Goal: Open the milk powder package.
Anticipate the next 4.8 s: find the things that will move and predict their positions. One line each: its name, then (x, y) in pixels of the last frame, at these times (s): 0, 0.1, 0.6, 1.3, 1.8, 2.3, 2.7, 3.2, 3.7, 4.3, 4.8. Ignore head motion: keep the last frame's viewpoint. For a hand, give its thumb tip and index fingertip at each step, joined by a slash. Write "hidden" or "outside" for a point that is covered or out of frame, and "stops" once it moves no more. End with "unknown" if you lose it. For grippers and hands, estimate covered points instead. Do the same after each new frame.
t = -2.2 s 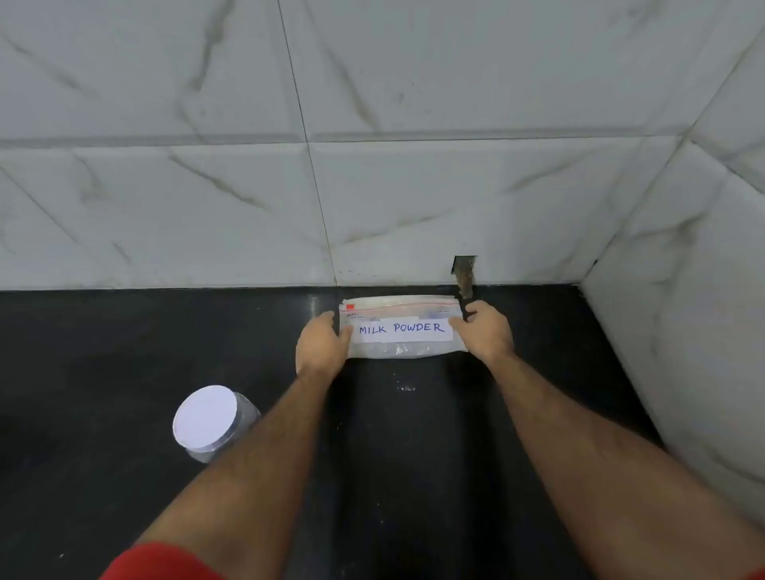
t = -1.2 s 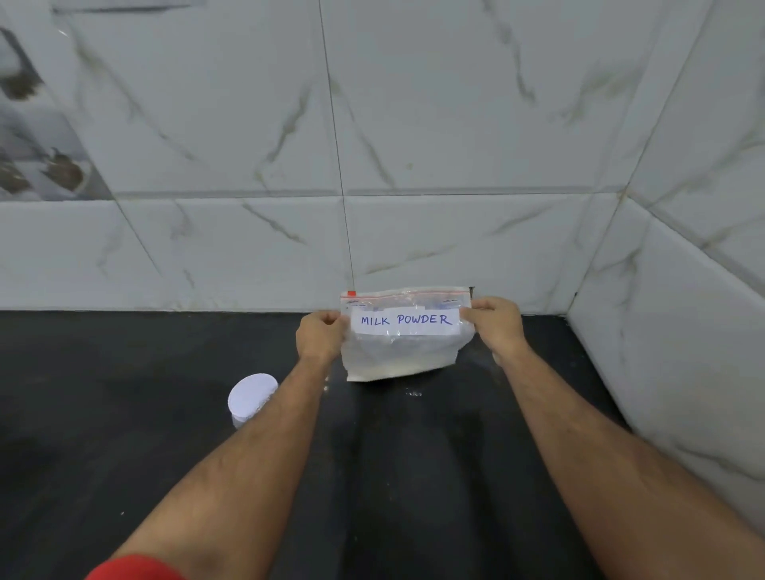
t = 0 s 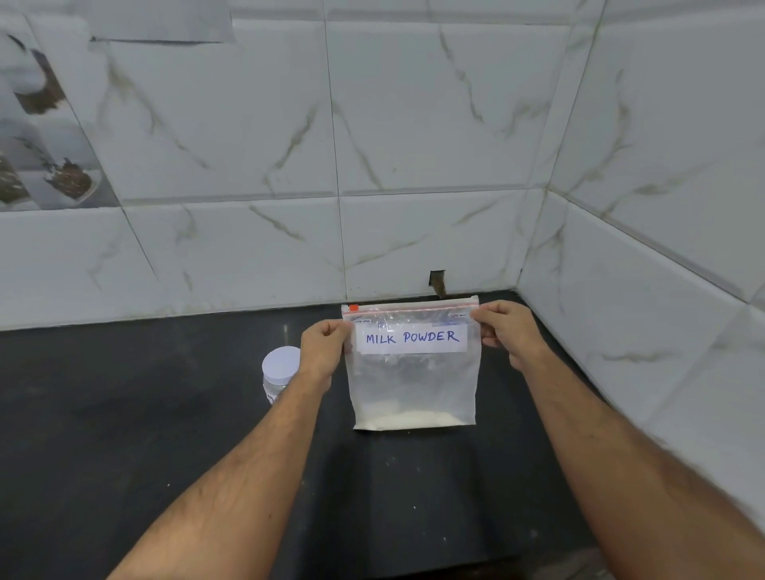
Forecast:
left hand: (347, 327)/(353, 332) (344, 318)/(350, 323) (348, 313)/(354, 315) (343, 313)/(349, 315) (341, 312)/(348, 316) (337, 311)/(344, 315) (342, 310)/(348, 315) (340, 308)/(345, 314) (332, 309)/(337, 314) stops
right hand: (474, 314)/(473, 316) (473, 315)/(471, 316) (383, 301)/(383, 299) (359, 310)/(359, 317) (376, 307)/(374, 316) (392, 306)/(393, 314) (406, 305)/(407, 313) (428, 303)/(433, 312) (454, 302)/(465, 311) (465, 307)/(473, 313) (423, 310)/(430, 315)

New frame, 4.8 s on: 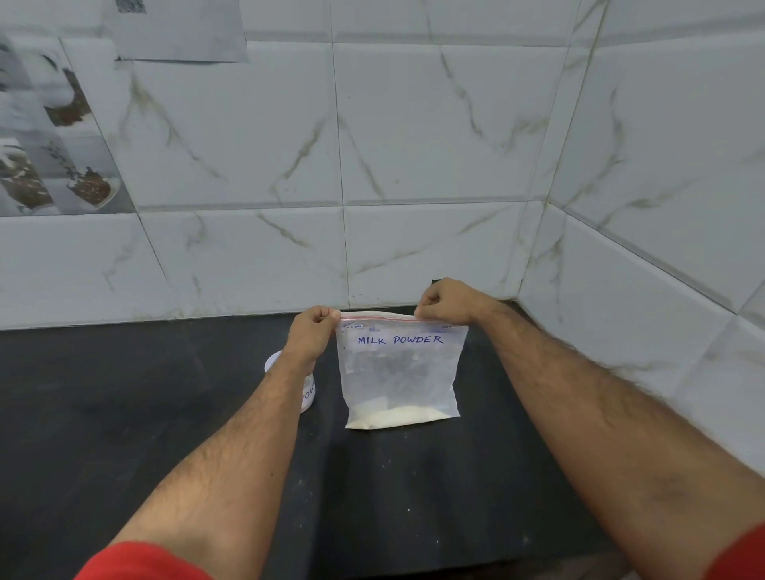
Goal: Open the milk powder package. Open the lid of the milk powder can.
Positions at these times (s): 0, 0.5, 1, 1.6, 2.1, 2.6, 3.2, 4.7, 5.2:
clear zip bag labelled milk powder: (400, 368) (401, 370) (404, 373) (408, 369) (414, 360) (423, 356) (417, 368) (451, 393) (451, 393)
round white jar lid: (274, 362) (274, 362) (274, 362) (274, 362) (274, 362) (274, 362) (274, 362) (283, 356) (292, 350)
left hand: (335, 314)/(339, 320) (370, 314)/(364, 342) (382, 319)/(385, 331) (388, 324)/(388, 327) (383, 318)/(384, 321) (362, 319)/(357, 326) (395, 294)/(393, 307) (288, 389)/(263, 356) (315, 370)/(297, 362)
right hand: (421, 316)/(428, 321) (421, 320)/(419, 328) (413, 328)/(411, 333) (424, 317)/(428, 323) (434, 314)/(438, 312) (466, 296)/(459, 298) (468, 323)/(465, 323) (298, 408)/(307, 368) (304, 401)/(312, 364)

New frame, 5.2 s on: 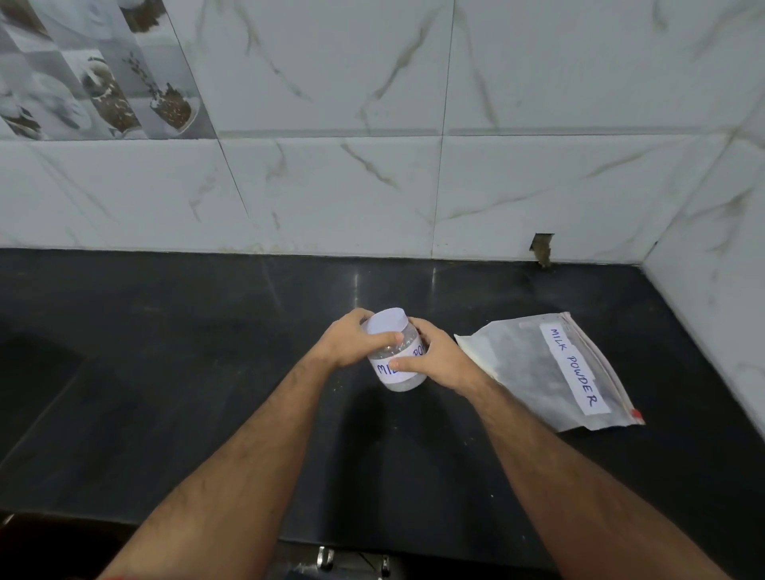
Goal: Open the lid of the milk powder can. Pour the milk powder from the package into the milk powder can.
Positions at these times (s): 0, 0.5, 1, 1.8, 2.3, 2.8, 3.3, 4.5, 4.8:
small clear labelled jar: (398, 359) (423, 377) (446, 374) (439, 376) (419, 385) (404, 379) (401, 385) (409, 387) (409, 387)
round white jar lid: (387, 323) (413, 330) (440, 330) (429, 334) (410, 341) (330, 369) (325, 383) (318, 387) (318, 387)
left hand: (401, 335)/(380, 321) (438, 324)/(430, 308) (444, 320)/(411, 297) (423, 339)/(395, 304) (437, 352)/(418, 341) (332, 344)/(330, 359) (327, 388)/(307, 382) (529, 354)/(524, 338) (546, 374)/(540, 357)
right hand: (388, 367)/(396, 325) (409, 381)/(415, 352) (418, 384)/(449, 337) (415, 388)/(445, 344) (397, 406)/(421, 355) (390, 406)/(417, 361) (383, 411)/(411, 372) (598, 358)/(601, 346) (614, 373)/(617, 356)

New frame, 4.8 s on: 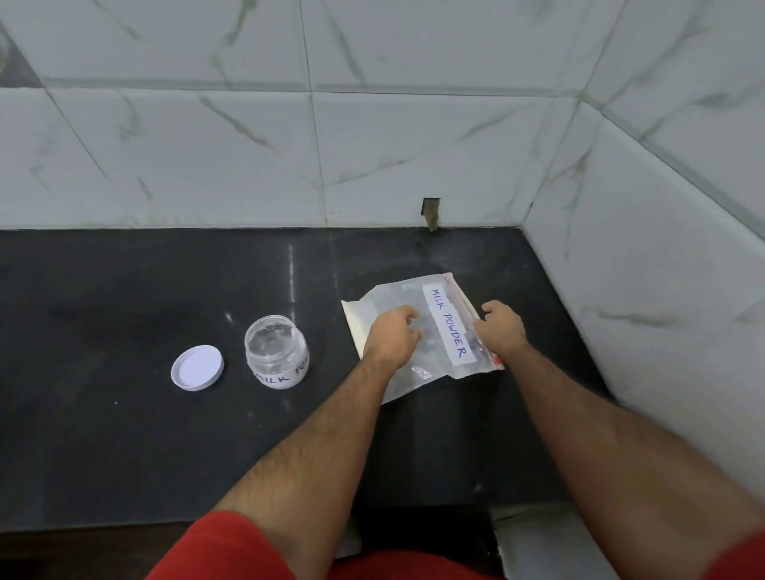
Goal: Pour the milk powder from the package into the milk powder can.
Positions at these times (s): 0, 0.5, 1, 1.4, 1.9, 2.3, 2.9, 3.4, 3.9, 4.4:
clear zip bag labelled milk powder: (421, 334) (429, 324) (432, 318) (409, 320) (375, 288) (355, 288) (332, 300) (328, 307) (326, 300) (325, 249)
left hand: (416, 330)/(414, 315) (446, 295)/(439, 304) (442, 262)/(444, 271) (411, 245)/(410, 253) (296, 236)/(292, 242) (326, 237)/(299, 213) (296, 259)/(306, 239) (325, 298)/(291, 250) (316, 262)/(299, 269) (315, 193)/(307, 205)
right hand: (480, 324)/(486, 309) (475, 307)/(468, 302) (458, 279)/(449, 274) (424, 257)/(431, 263) (436, 223)/(421, 227) (383, 222)/(371, 233) (379, 239)/(369, 237) (362, 236)/(355, 243) (368, 229)/(362, 226) (376, 287)/(362, 309)

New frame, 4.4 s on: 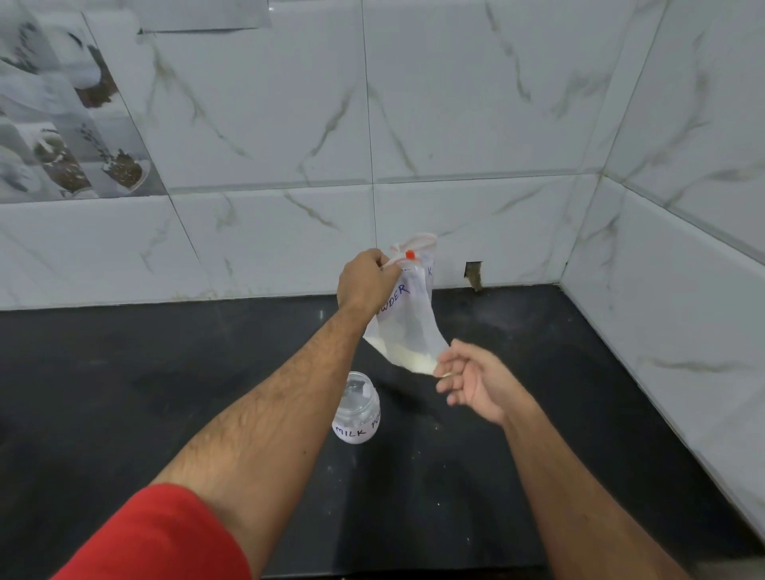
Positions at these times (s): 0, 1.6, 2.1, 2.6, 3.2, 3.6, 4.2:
clear zip bag labelled milk powder: (406, 311) (395, 330) (397, 339) (397, 335) (402, 340) (407, 356) (413, 357)
left hand: (394, 266)/(389, 275) (345, 382)/(343, 376) (346, 384)/(342, 379) (346, 388)/(347, 378) (346, 386)/(345, 379) (341, 387)/(340, 385) (342, 382)/(343, 375)
right hand: (449, 342)/(438, 362) (484, 268)/(450, 302) unknown

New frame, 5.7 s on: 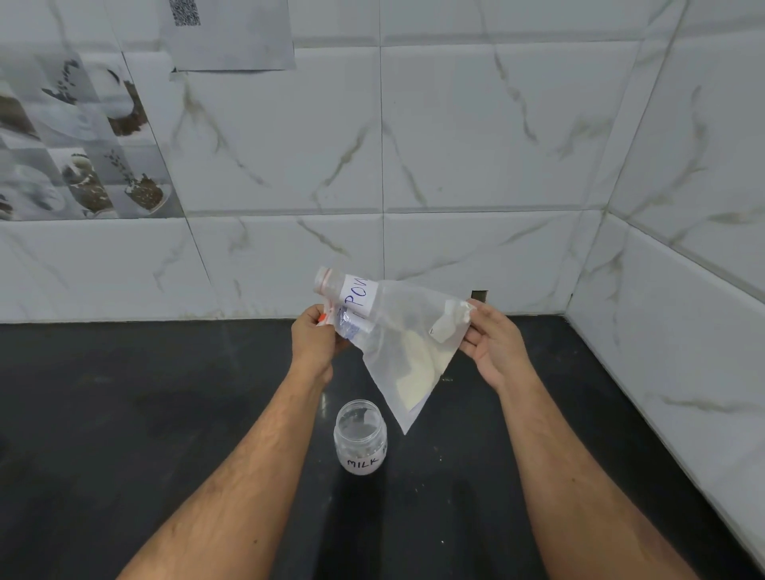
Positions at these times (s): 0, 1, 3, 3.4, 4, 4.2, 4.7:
clear zip bag labelled milk powder: (398, 338) (371, 339) (446, 264) (430, 309) (406, 349) (396, 357) (382, 362)
left hand: (343, 313)/(344, 315) (334, 323)/(332, 311) (390, 261)/(387, 270) (369, 349)/(365, 345) (358, 398)/(349, 402) (355, 411)/(352, 410) (351, 424)/(344, 422)
right hand: (468, 311)/(461, 304) (447, 335)/(445, 336) (563, 323)/(499, 269) (556, 312)/(494, 281) (487, 301)/(467, 309) (458, 314)/(454, 318) (438, 310)/(443, 306)

